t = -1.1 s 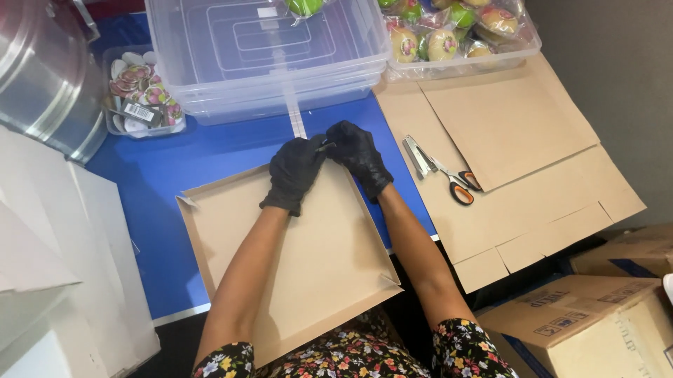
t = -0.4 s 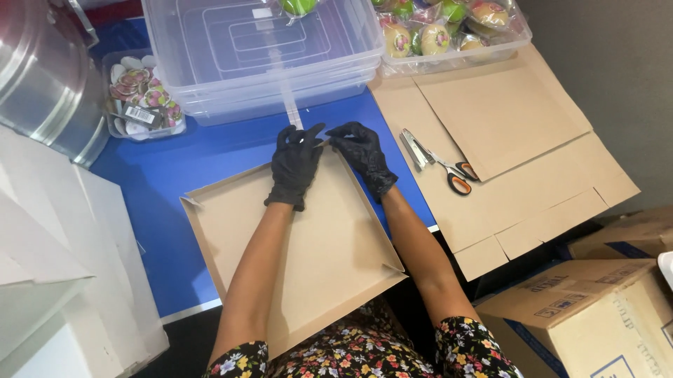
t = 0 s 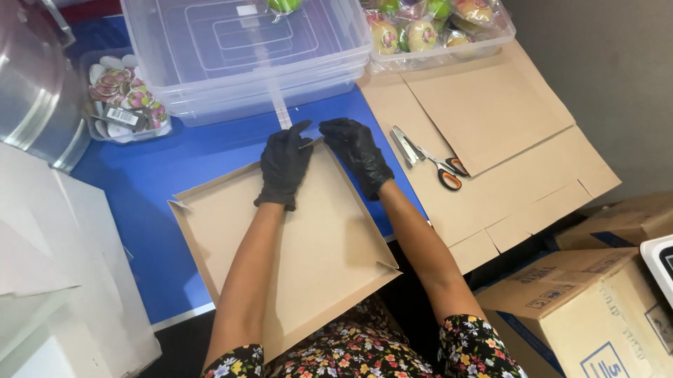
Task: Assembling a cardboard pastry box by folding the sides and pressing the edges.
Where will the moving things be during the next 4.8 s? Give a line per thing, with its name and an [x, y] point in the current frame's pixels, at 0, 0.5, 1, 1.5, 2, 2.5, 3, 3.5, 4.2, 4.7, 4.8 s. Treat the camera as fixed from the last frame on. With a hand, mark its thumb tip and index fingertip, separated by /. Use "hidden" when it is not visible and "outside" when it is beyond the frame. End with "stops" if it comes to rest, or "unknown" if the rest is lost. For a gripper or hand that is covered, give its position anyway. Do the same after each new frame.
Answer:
red and silver stapler: [406, 146] [406, 146] [403, 147] [401, 148] [388, 143] [374, 139] [374, 139] [374, 139] [372, 138] [374, 123] [366, 124]
left hand: [310, 146]/[307, 122] [312, 145]/[310, 125] [315, 147]/[305, 137] [316, 146]/[303, 138] [313, 146]/[304, 142] [319, 143]/[309, 140] [322, 144]/[310, 140] [322, 150]/[317, 140] [324, 148]/[314, 145] [328, 150]/[320, 140] [327, 150]/[319, 136]
right hand: [323, 139]/[318, 128] [312, 140]/[309, 137] [378, 131]/[377, 116] [390, 157]/[404, 151] [335, 144]/[339, 125] [320, 144]/[318, 135] [323, 143]/[320, 137] [322, 149]/[326, 135] [357, 153]/[371, 137] [367, 130]/[366, 117] [358, 130]/[361, 113]

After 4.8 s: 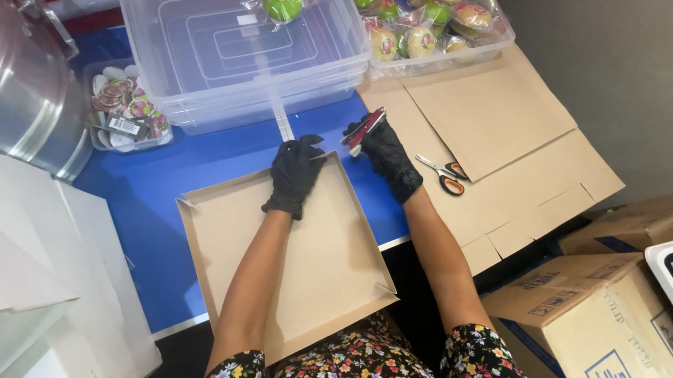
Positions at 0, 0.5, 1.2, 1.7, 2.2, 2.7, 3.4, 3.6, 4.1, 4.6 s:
red and silver stapler: [365, 130] [341, 138] [337, 144] [336, 146] [337, 145] [335, 148] [336, 143] stops
left hand: [326, 156]/[318, 142] [320, 153]/[314, 118] [316, 151]/[309, 116] [325, 151]/[309, 115] [320, 150]/[307, 114] [321, 149]/[318, 153] [322, 149]/[311, 121] [322, 158]/[317, 133] [338, 163]/[321, 127] [338, 161]/[324, 141]
right hand: [357, 137]/[360, 119] [327, 143]/[335, 133] [324, 155]/[330, 146] [322, 156]/[328, 152] [324, 154]/[329, 151] [327, 155]/[330, 152] [324, 153]/[330, 149] stops

